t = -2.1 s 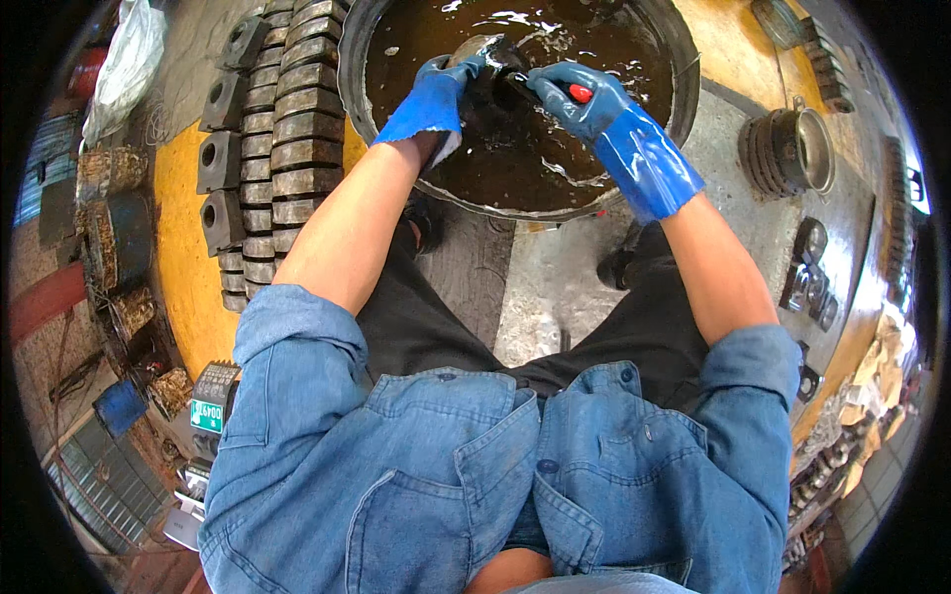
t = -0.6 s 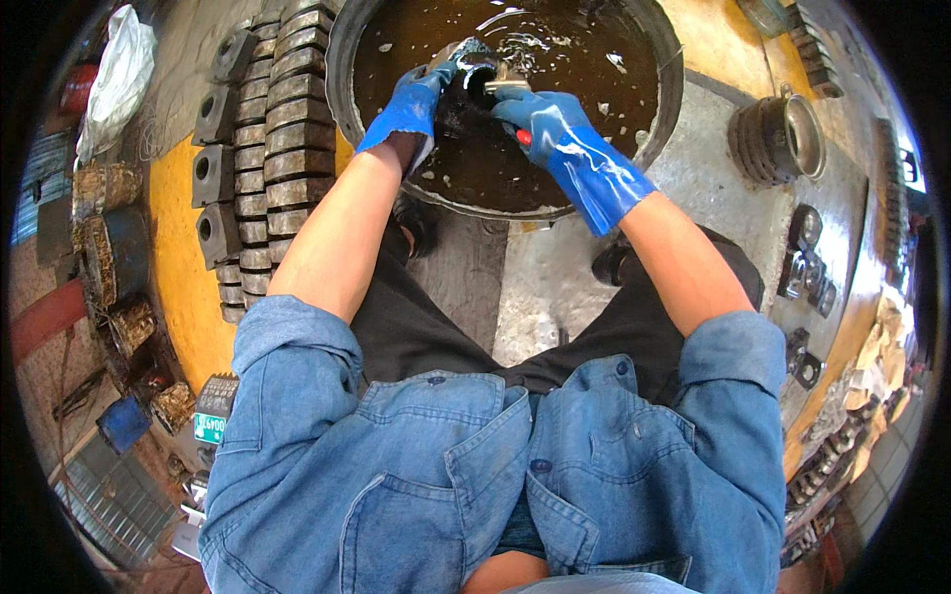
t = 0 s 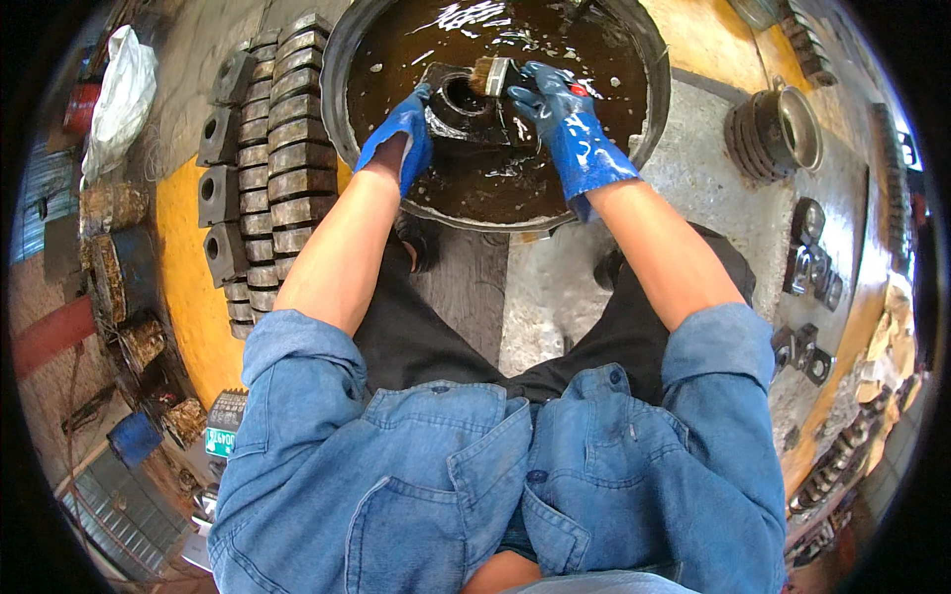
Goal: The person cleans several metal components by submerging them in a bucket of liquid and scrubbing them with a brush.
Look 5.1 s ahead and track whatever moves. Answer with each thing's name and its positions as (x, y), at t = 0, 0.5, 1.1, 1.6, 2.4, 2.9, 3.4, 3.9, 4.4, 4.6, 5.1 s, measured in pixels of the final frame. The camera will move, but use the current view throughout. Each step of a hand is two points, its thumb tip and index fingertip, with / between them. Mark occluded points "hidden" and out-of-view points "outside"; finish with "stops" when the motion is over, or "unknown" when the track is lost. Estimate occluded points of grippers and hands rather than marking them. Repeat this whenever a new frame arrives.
metal block with bore and bolt holes: (467, 107) (469, 113) (463, 106) (458, 112) (454, 103) (459, 107) (455, 106) (457, 107) (467, 93) stops
paintbrush with red-tipped handle: (520, 82) (484, 83) (513, 95) (486, 94) (497, 95) (488, 102) (498, 113) (499, 112) (509, 104) (526, 112) (523, 121)
left hand: (430, 101)/(434, 96) (439, 118)/(445, 100) (433, 87)/(455, 93) (434, 92)/(453, 96) (434, 90)/(451, 94) (433, 92)/(448, 94) (428, 91)/(449, 95) (429, 93)/(446, 93) (460, 89)/(463, 87) (481, 89)/(470, 90) (471, 91)/(458, 90)
right hand: (539, 66)/(531, 62) (497, 79)/(491, 66) (562, 73)/(548, 80) (536, 68)/(520, 72) (515, 64)/(502, 71) (497, 117)/(484, 113) (511, 130)/(485, 121) (506, 125)/(480, 115) (510, 119)/(499, 110) (527, 121)/(512, 111) (525, 122)/(511, 110)

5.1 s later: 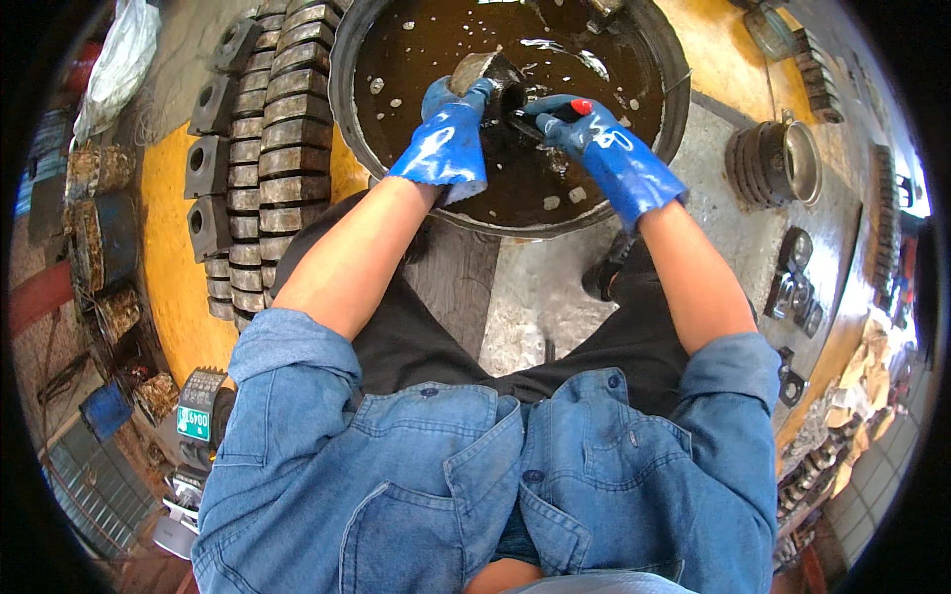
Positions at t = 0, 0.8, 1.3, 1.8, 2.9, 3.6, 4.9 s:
metal block with bore and bolt holes: (489, 89) (461, 103) (470, 105) (470, 99) (443, 92) (465, 71) (462, 92)
paintbrush with red-tipped handle: (538, 123) (534, 62) (560, 59) (483, 143) (491, 64) (535, 49) (594, 82)
left hand: (489, 85)/(474, 82) (426, 108)/(434, 97) (434, 142)/(425, 105) (467, 146)/(446, 101) (455, 95)/(453, 77) (443, 75)/(433, 55) (445, 128)/(447, 133)
right hand: (539, 125)/(527, 110) (525, 55)/(521, 52) (559, 47)/(548, 50) (502, 145)/(486, 124) (501, 39)/(492, 49) (550, 31)/(538, 45) (592, 56)/(577, 62)

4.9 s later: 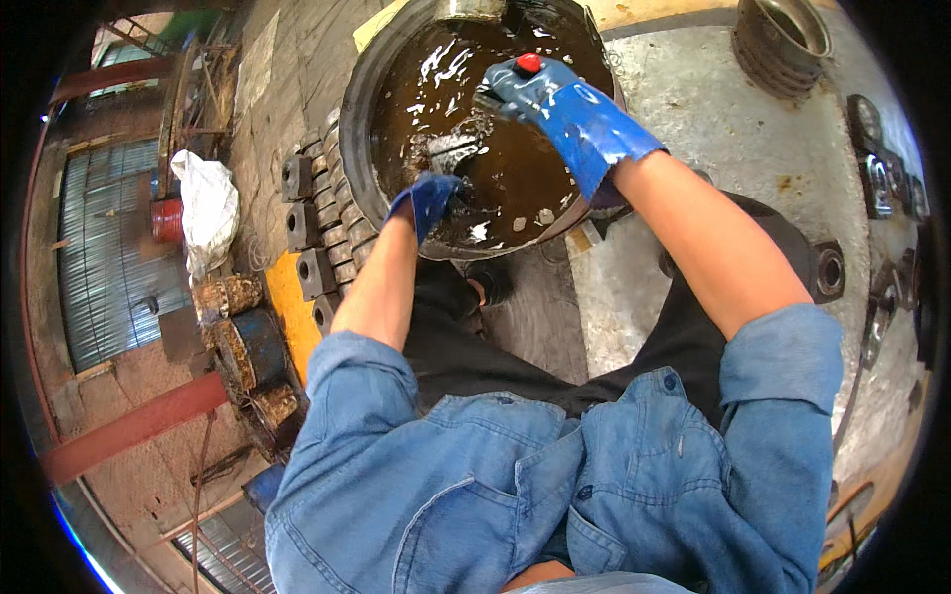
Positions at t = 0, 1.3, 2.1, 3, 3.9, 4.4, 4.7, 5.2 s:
metal block with bore and bolt holes: (450, 151) (471, 135) (474, 147) (494, 132) (474, 141) (470, 143) (479, 140) (484, 156)
paintbrush with red-tipped handle: (505, 89) (529, 120) (505, 160) (517, 147) (504, 165) (511, 172) (513, 146) (523, 136)
left hand: (451, 186)/(460, 188) (470, 169)/(479, 175) (476, 168)/(482, 165) (499, 132)/(475, 128) (468, 135)/(477, 130) (469, 137)/(478, 132) (472, 131)/(485, 130) (455, 137)/(483, 140)
right hand: (481, 73)/(486, 83) (521, 125)/(521, 119) (517, 162)/(502, 156) (508, 162)/(521, 157) (525, 171)/(504, 163) (524, 176)/(503, 169) (504, 147)/(516, 140) (529, 115)/(522, 122)

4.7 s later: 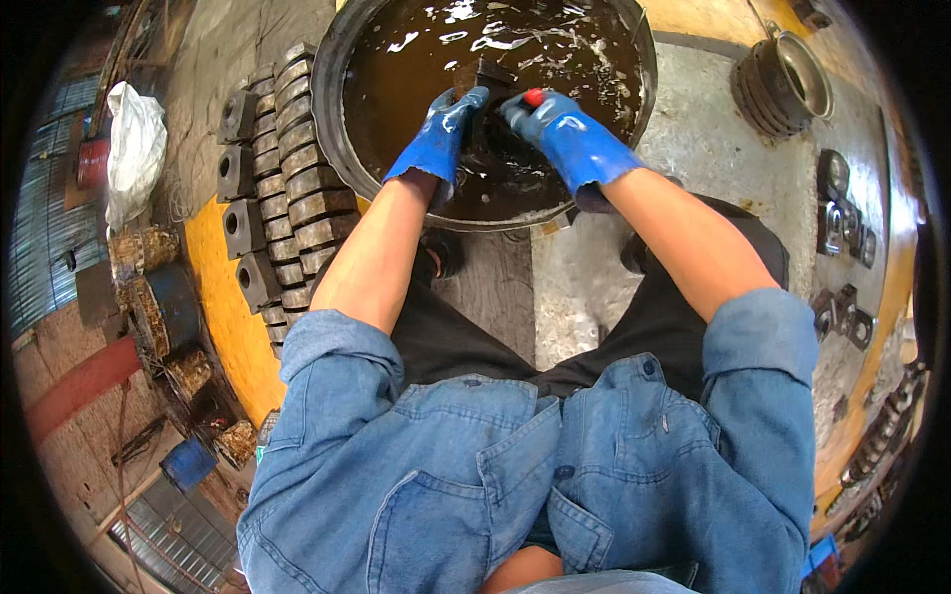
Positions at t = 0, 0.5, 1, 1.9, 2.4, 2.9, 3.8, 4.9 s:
metal block with bore and bolt holes: (486, 101) (486, 119) (478, 116) (469, 115) (476, 105) (483, 99) (482, 96) (476, 113)
paintbrush with red-tipped handle: (517, 116) (525, 109) (515, 110) (502, 107) (492, 127) (498, 132) (505, 130) (500, 125)
left hand: (485, 90)/(491, 93) (463, 92)/(488, 102) (450, 93)/(475, 105) (453, 94)/(472, 99) (465, 94)/(479, 98) (477, 93)/(477, 92) (479, 93)/(483, 93) (463, 103)/(479, 103)
right hand: (509, 115)/(519, 111) (539, 89)/(527, 94) (526, 88)/(513, 92) (511, 89)/(498, 93) (492, 152)/(492, 142) (509, 157)/(497, 149) (518, 153)/(491, 138) (494, 112)/(490, 117)

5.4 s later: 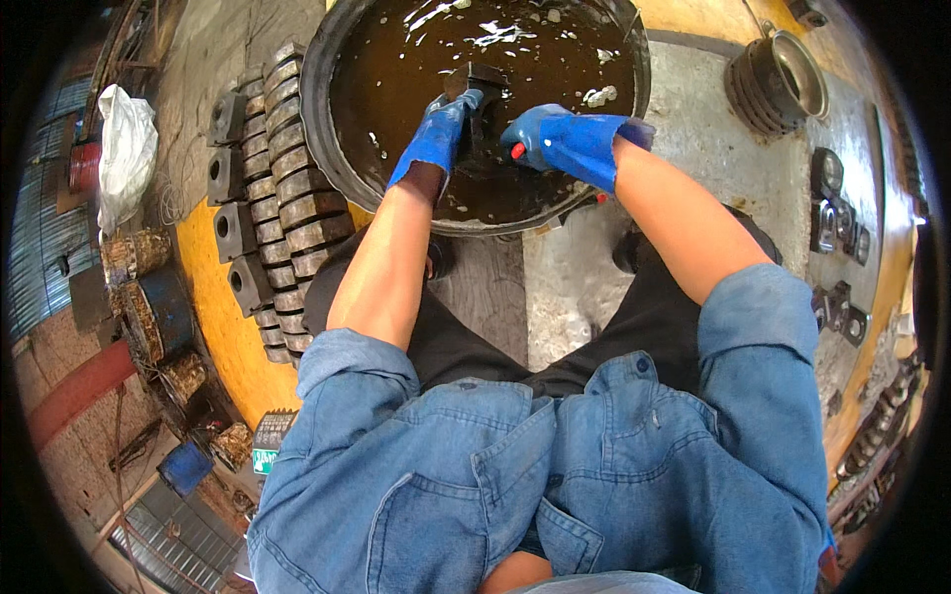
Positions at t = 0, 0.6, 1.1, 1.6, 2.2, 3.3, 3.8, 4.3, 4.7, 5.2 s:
metal block with bore and bolt holes: (477, 104) (480, 101) (476, 101) (477, 107) (502, 102) (501, 114) (492, 135) (495, 137) (509, 125) (508, 128)
paintbrush with red-tipped handle: (507, 148) (506, 127) (520, 112) (511, 98) (579, 71) (556, 83) (543, 85) (546, 55) (571, 75) (525, 75)
left hand: (472, 94)/(482, 101) (477, 89)/(487, 93) (483, 89)/(488, 95) (486, 82)/(486, 90) (495, 104)/(468, 83) (487, 117)/(480, 98) (478, 182)/(439, 114) (486, 182)/(448, 122) (508, 163)/(475, 120) (505, 164)/(475, 124)
right hand: (532, 155)/(515, 154) (511, 135)/(497, 124) (513, 95)/(504, 100) (507, 104)/(521, 102) (568, 76)/(567, 77) (549, 86)/(555, 89) (525, 82)/(533, 88) (539, 24)/(564, 43) (547, 32)/(563, 52) (498, 53)/(528, 68)

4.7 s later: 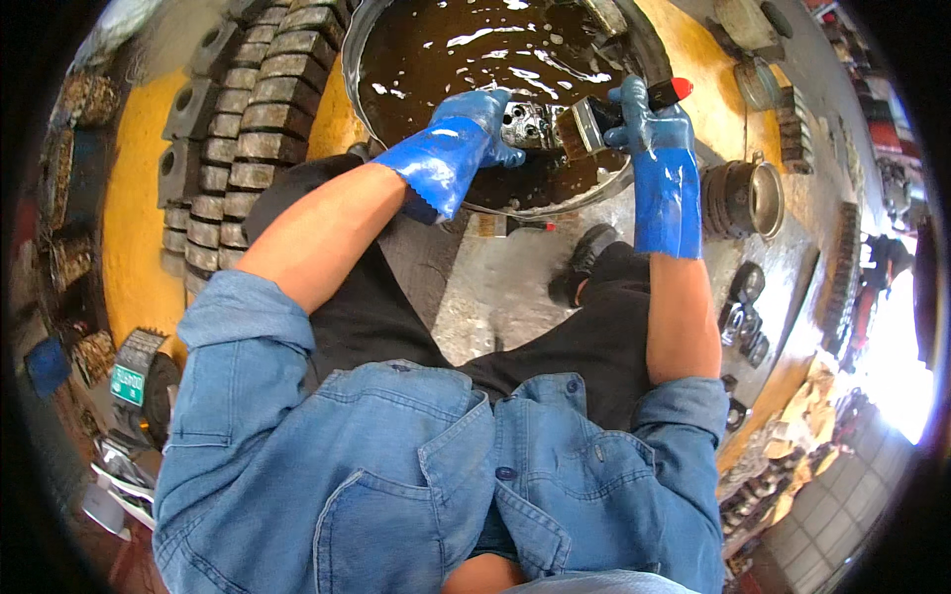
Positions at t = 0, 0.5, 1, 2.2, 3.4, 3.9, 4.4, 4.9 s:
paintbrush with red-tipped handle: (612, 114) (570, 95) (583, 95) (614, 100) stops
thin metal rod: hidden hidden hidden (657, 110) (551, 128) (500, 89) (508, 85) (516, 86)
thin metal rod: hidden hidden hidden hidden (583, 159) (525, 143) (538, 143) (527, 184)
left hand: (515, 156)/(504, 108) (510, 156)/(502, 111) (511, 150)/(504, 109) (508, 160)/(496, 103) (532, 151)/(519, 95) stops
right hand: (623, 75)/(616, 95) (568, 67)/(576, 91) (604, 55)/(595, 76) (664, 85)/(669, 91) (603, 128)/(585, 121) (537, 192)/(522, 150) (559, 164)/(550, 142) (525, 187)/(534, 137)

